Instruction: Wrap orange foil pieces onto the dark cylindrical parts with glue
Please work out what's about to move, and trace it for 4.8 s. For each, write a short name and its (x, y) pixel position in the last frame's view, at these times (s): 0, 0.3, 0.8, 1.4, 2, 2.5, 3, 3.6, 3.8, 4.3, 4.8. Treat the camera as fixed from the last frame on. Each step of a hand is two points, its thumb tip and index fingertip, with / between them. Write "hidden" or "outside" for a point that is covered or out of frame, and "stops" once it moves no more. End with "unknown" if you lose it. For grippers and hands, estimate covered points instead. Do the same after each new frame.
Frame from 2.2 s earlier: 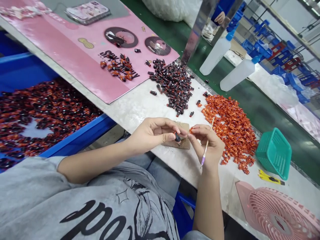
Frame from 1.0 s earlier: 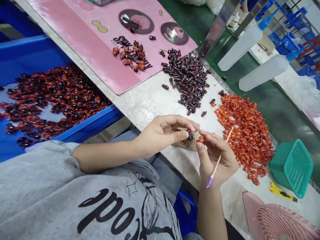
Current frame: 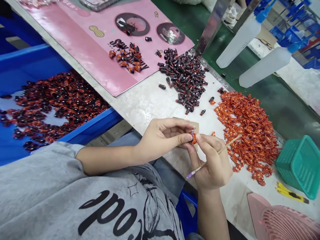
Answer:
wooden stick with purple end: (214, 156) (218, 168) (226, 165) (247, 175) (237, 170) (229, 174) (216, 154) (220, 141) (222, 145) (211, 154) (209, 152)
dark cylindrical part: (193, 137) (194, 149) (202, 146) (220, 156) (217, 156) (213, 164) (173, 113) (132, 53) hidden hidden hidden
orange foil piece: (194, 139) (196, 151) (206, 148) (225, 160) (223, 157) (220, 165) (179, 112) (137, 56) hidden hidden hidden
dark cylindrical part: hidden hidden hidden hidden hidden hidden hidden hidden hidden (168, 92) (179, 123)
left hand: (197, 138)/(196, 130) (206, 151)/(197, 150) (210, 146)/(202, 142) (229, 159)/(222, 156) (224, 163)/(207, 160) (210, 167)/(206, 171) (175, 113)/(169, 116) (130, 52)/(130, 55) (147, 65)/(148, 60) (166, 96)/(172, 97) (182, 124)/(179, 119)
right hand: (188, 142)/(192, 137) (191, 149)/(192, 149) (194, 147)/(200, 147) (213, 155)/(223, 154) (223, 171)/(214, 151) (217, 173)/(204, 169) (205, 136)/(204, 128) (209, 129)/(207, 125) (231, 136)/(214, 121) (200, 142)/(194, 144) (199, 142)/(192, 145)

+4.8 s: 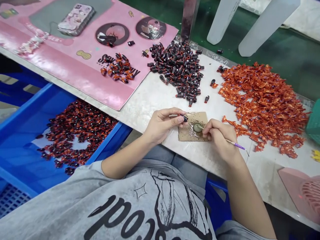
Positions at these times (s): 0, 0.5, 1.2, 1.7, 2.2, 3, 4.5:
wooden stick with purple end: (224, 139) (226, 140) (227, 145) (219, 146) (217, 146) (237, 147) (236, 140)
dark cylindrical part: (185, 119) (185, 123) (185, 122) (185, 123) (187, 124) (191, 134) (191, 133)
left hand: (187, 119)/(184, 114) (187, 123)/(187, 116) (188, 123)/(186, 115) (189, 123)/(187, 115) (190, 124)/(188, 117) (195, 134)/(195, 127) (196, 135)/(195, 127)
right hand: (210, 131)/(205, 136) (208, 128)/(203, 135) (211, 130)/(205, 130) (203, 133)/(196, 134) (202, 133)/(195, 134) (219, 132)/(214, 140) (229, 123)/(225, 126)

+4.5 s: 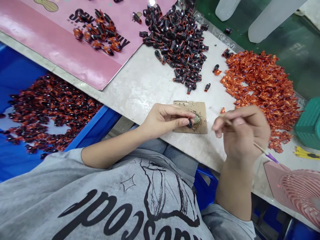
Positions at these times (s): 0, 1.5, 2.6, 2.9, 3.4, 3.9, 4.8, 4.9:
wooden stick with purple end: (242, 135) (256, 133) (261, 152) (256, 157) (261, 154) (252, 149) (244, 155) (245, 157)
dark cylindrical part: (190, 123) (216, 111) (237, 122) (231, 131) (236, 127) (231, 128) (232, 146) (233, 140)
orange foil piece: hidden (227, 112) (240, 120) (234, 132) (242, 131) (238, 127) (241, 147) (240, 140)
left hand: (195, 126)/(195, 116) (227, 102)/(219, 103) (241, 126)/(240, 118) (230, 129)/(237, 132) (237, 133)/(242, 122) (230, 130)/(220, 136) (231, 150)/(217, 157) (231, 143)/(215, 149)
right hand: (237, 114)/(231, 118) (231, 113)/(231, 112) (222, 130)/(237, 122) (224, 132)/(229, 131) (230, 128)/(236, 129) (237, 139)/(225, 123) (240, 151)/(215, 152) (237, 146)/(215, 146)

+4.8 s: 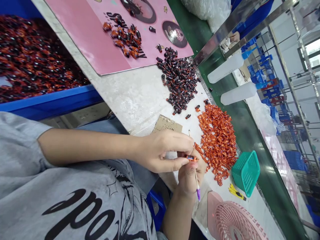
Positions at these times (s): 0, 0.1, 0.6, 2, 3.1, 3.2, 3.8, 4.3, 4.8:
wooden stick with purple end: (194, 167) (194, 168) (206, 164) (205, 150) (191, 152) (194, 154) (187, 155) (195, 163) (197, 152)
dark cylindrical part: (190, 158) (191, 154) (198, 149) hidden hidden hidden hidden hidden hidden
orange foil piece: (194, 160) (195, 155) (202, 150) hidden hidden hidden hidden hidden hidden
dark cylindrical part: hidden hidden hidden hidden (167, 132) (167, 134) (169, 131) (168, 143) (170, 143)
left hand: (188, 160)/(178, 162) (189, 155)/(178, 157) (193, 151)/(191, 143) (157, 71)/(165, 77) (168, 135)/(169, 128) (168, 136)/(170, 129) (172, 133)/(172, 126) (171, 147)/(173, 142) (171, 147)/(173, 139)
right hand: (192, 161)/(177, 163) (192, 158)/(179, 158) (201, 154)/(198, 145) (222, 142)/(199, 134) (196, 138)/(176, 141) (202, 142)/(179, 142) (196, 155)/(173, 147) (196, 150)/(177, 158) (217, 139)/(189, 152)

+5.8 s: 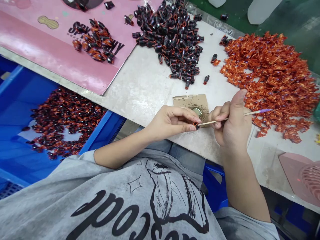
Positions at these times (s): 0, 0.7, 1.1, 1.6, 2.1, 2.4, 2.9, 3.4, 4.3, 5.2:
wooden stick with purple end: (235, 117) (245, 116) (284, 101) (252, 84) (246, 110) (242, 113) (222, 115) (225, 111) (258, 115) (257, 124)
dark cylindrical part: (197, 126) (198, 126) (197, 123) (191, 116) (201, 110) (197, 107) (166, 92) (163, 94) (166, 105) (161, 125)
orange foil piece: hidden hidden hidden (226, 73) (211, 102) (207, 107) (199, 113) (201, 100) (201, 103) (201, 103)
left hand: (200, 132)/(200, 124) (200, 131)/(199, 122) (199, 125)/(196, 118) (194, 117)/(192, 111) (208, 111)/(205, 108) (200, 106)/(202, 102) (163, 89)/(171, 87) (162, 92)/(168, 88) (168, 103)/(171, 100) (162, 128)/(165, 119)
right hand: (248, 85)/(221, 122) (269, 83)/(234, 117) (281, 76)/(261, 81) (223, 79)/(225, 81) (209, 108)/(216, 109) (210, 106)/(217, 104) (199, 117)/(199, 115) (206, 103)/(205, 104) (240, 110)/(236, 113) (243, 119)/(244, 122)

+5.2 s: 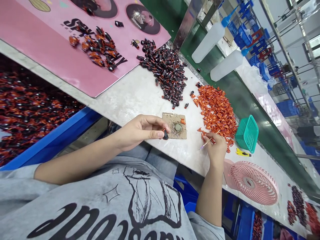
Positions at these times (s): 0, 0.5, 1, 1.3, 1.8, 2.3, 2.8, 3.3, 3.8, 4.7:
wooden stick with purple end: (210, 139) (209, 140) (204, 154) (199, 163) (200, 170) (190, 168) (187, 170) (183, 175) (186, 166) (185, 166)
dark cylindrical part: (166, 135) (167, 140) (183, 150) (182, 147) (189, 153) (183, 154) (179, 153) (175, 159) (175, 151) (175, 151)
orange foil piece: (204, 133) (203, 135) (199, 138) (193, 144) (194, 154) (185, 155) (181, 154) (178, 160) (179, 151) (179, 152)
left hand: (168, 137)/(167, 131) (171, 143)/(169, 135) (186, 155)/(186, 146) (186, 152)/(185, 145) (187, 154)/(193, 151) (185, 154)/(189, 154) (182, 157)/(182, 155) (178, 153)/(175, 163) (176, 144)/(174, 147) (176, 151)/(172, 153)
right hand: (204, 135)/(204, 136) (203, 137)/(203, 138) (200, 140)/(202, 137) (190, 146)/(193, 142) (191, 158)/(198, 154) (178, 155)/(187, 152) (174, 158)/(183, 152) (171, 154)/(173, 157) (171, 152)/(178, 150) (177, 162)/(177, 152)

